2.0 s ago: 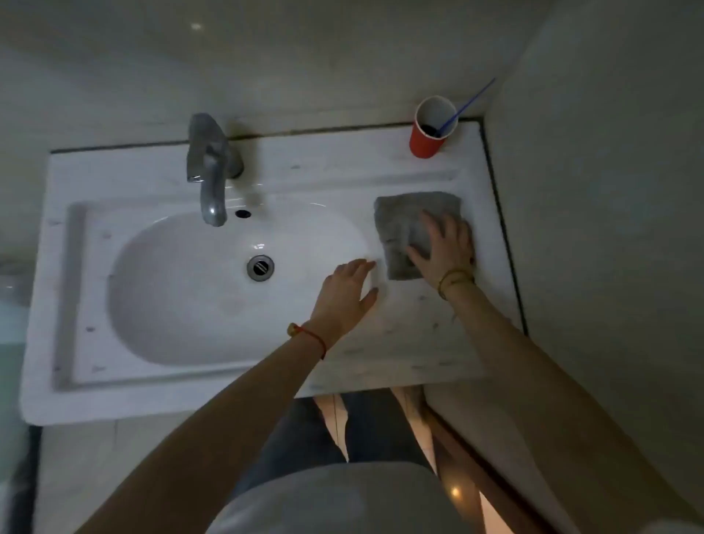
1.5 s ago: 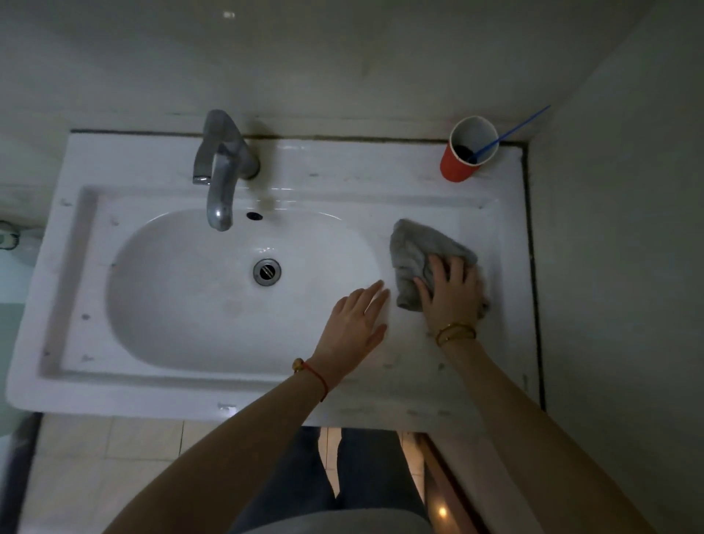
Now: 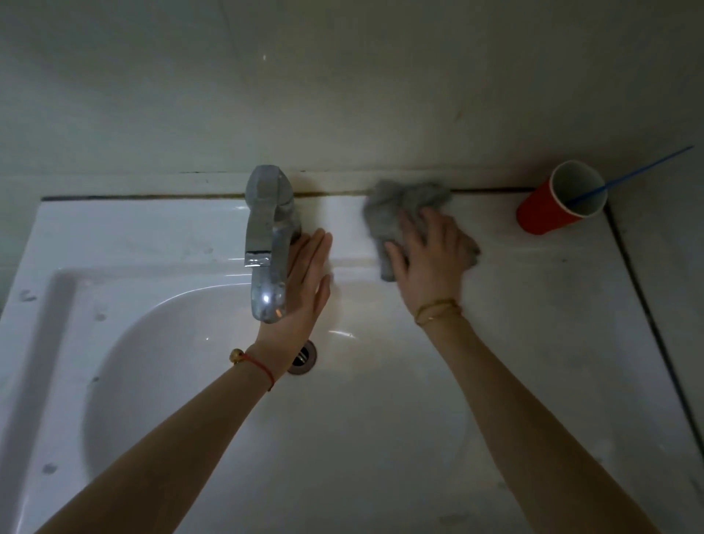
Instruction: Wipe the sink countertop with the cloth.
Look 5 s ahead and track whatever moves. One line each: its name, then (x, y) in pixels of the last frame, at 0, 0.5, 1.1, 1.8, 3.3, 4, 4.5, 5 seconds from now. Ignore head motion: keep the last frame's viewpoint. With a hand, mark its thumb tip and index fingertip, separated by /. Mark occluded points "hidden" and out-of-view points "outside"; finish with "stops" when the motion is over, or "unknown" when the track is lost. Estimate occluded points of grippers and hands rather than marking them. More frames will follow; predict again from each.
gray cloth: (416, 228) (406, 233) (476, 227) (391, 232) (505, 292) (523, 319) (552, 299) (555, 314)
right hand: (392, 240)/(409, 218) (386, 248)/(395, 218) (467, 239)/(484, 222) (368, 246)/(377, 215) (490, 302)/(501, 281) (518, 330)/(527, 306) (536, 303)/(551, 288) (533, 323)/(554, 306)

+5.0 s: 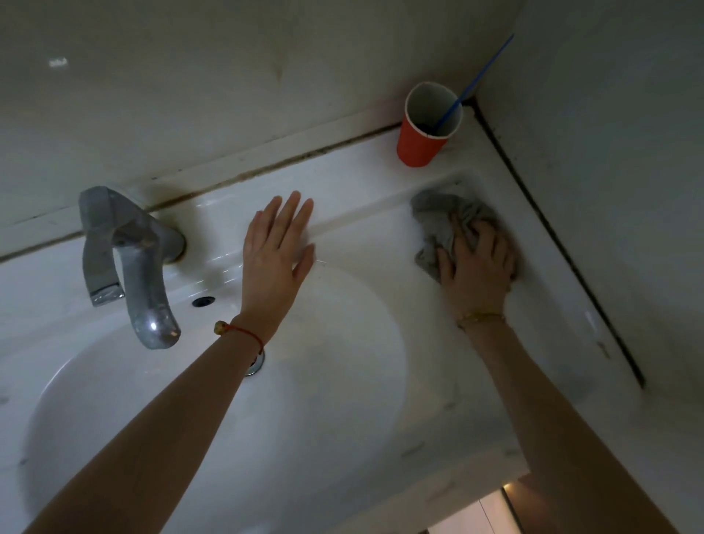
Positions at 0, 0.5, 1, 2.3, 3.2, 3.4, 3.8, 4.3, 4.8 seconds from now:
gray cloth: (460, 235) (420, 257) (403, 287) (572, 317) (570, 323) (528, 376) (467, 380) (468, 385) (528, 372)
left hand: (308, 240)/(301, 200) (308, 239)/(301, 200) (309, 241)/(301, 201) (447, 319)/(454, 278) (447, 319)/(455, 279) (429, 319)/(440, 280) (421, 324)/(430, 283) stops
right hand: (442, 249)/(459, 227) (407, 273)/(416, 246) (393, 305)/(397, 270) (556, 331)/(578, 294) (554, 329)/(574, 298) (515, 385)/(514, 348) (441, 392)/(453, 350) (453, 399)/(461, 356) (516, 381)/(527, 350)

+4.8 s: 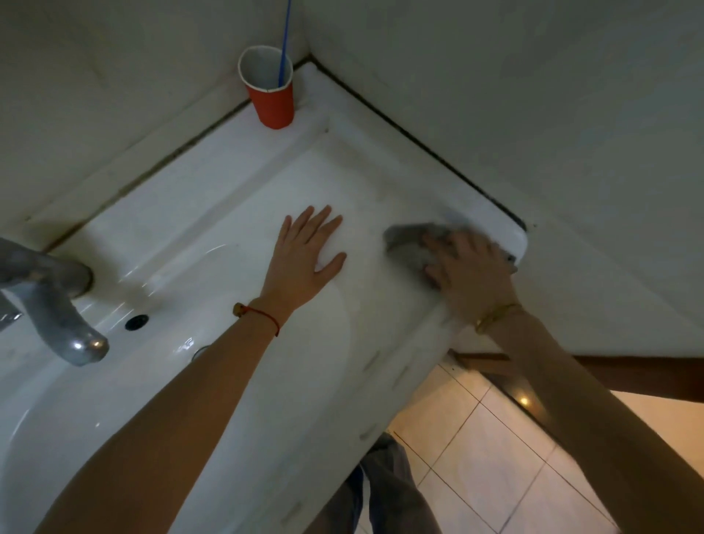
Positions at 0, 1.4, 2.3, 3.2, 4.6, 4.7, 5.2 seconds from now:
gray cloth: (438, 253) (485, 261) (463, 296) (444, 314) (387, 368) (378, 360) (413, 346)
left hand: (342, 253)/(336, 216) (396, 277)/(395, 238) (396, 275)/(396, 235) (365, 294)/(367, 254) stops
right hand: (431, 264)/(432, 237) (483, 252)/(503, 269) (462, 283)/(483, 285) (440, 304)/(460, 312) (385, 362)/(403, 330) (370, 349)/(381, 330) (407, 339)/(424, 314)

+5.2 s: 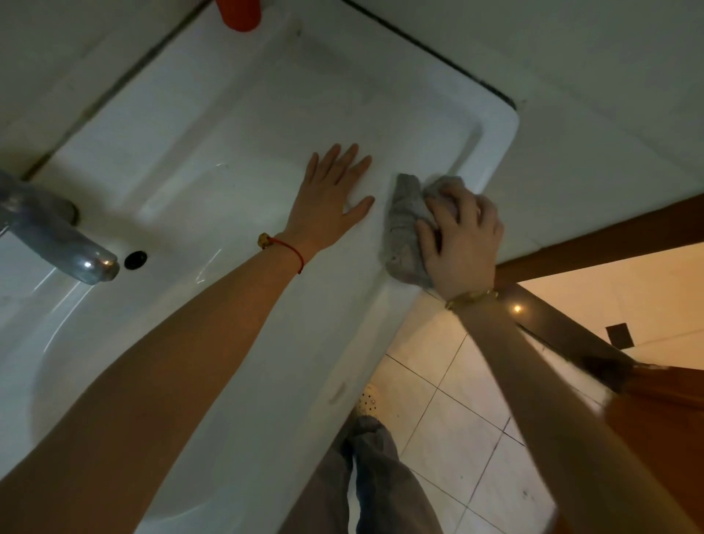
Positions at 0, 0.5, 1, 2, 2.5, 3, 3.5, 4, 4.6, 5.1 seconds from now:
gray cloth: (427, 229) (448, 195) (474, 155) (415, 251) (352, 355) (314, 418) (316, 410) (355, 350) outside outside
left hand: (369, 196)/(364, 157) (371, 187)/(365, 150) (390, 170)/(380, 131) (376, 197)/(367, 167) (304, 384)/(311, 350) (305, 391)/(310, 354) (304, 397)/(308, 353) (296, 390)/(302, 358) outside outside/(79, 529)
right hand: (420, 221)/(432, 198) (450, 182)/(479, 187) (473, 145)/(492, 154) (412, 240)/(439, 232) (341, 349)/(373, 332) (303, 413)/(336, 386) (306, 403)/(345, 379) (348, 348)/(395, 327) outside/(212, 516) outside

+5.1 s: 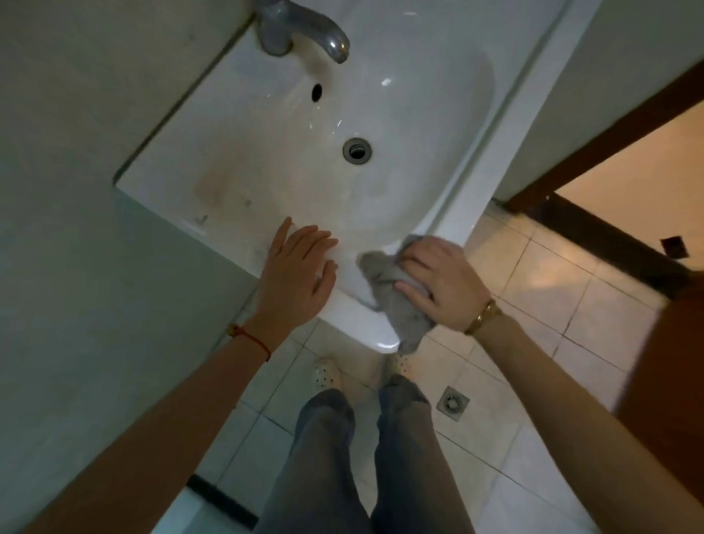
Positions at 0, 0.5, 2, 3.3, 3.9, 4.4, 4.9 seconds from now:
gray cloth: (403, 290) (410, 279) (344, 268) (215, 222) (234, 243) (247, 256) (270, 268)
left hand: (326, 258)/(327, 244) (326, 257)/(326, 240) (287, 275)/(250, 262) (162, 261)/(146, 234) (163, 220)/(162, 191) stops
right hand: (398, 279)/(397, 270) (403, 259)/(403, 254) (332, 264)/(303, 229) (205, 214)/(177, 173) (203, 247)/(191, 205) (215, 258)/(201, 215) (242, 272)/(227, 232)

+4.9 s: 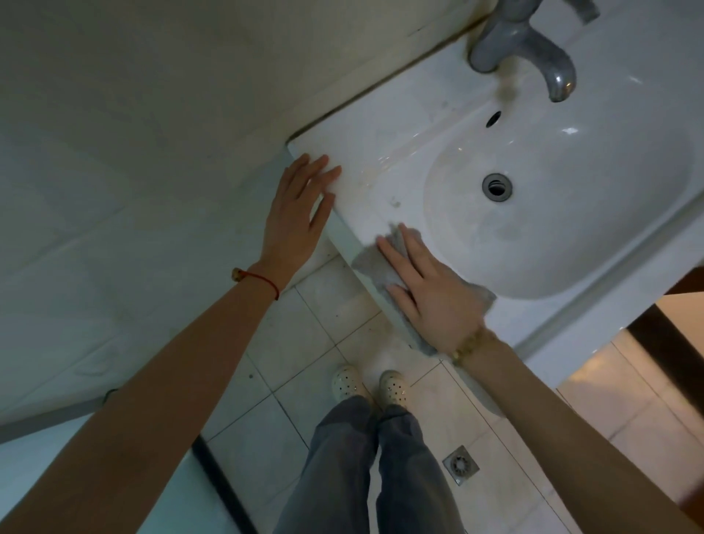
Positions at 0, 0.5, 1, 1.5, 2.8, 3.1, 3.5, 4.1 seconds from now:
gray cloth: (418, 286) (419, 268) (415, 129) (425, 119) (423, 113) (398, 152) (413, 189) (440, 224)
left hand: (327, 192)/(332, 168) (330, 183)/(331, 167) (351, 184)/(316, 160) (368, 186)/(326, 168) (366, 186)/(320, 171) (373, 192)/(330, 177) (377, 207)/(335, 190) (378, 205)/(335, 188)
right hand: (388, 279)/(387, 234) (420, 253)/(415, 218) (416, 130)/(409, 105) (410, 143)/(391, 109) (393, 136)/(376, 109) (384, 174)/(356, 155) (401, 206)/(379, 186) (440, 220)/(412, 206)

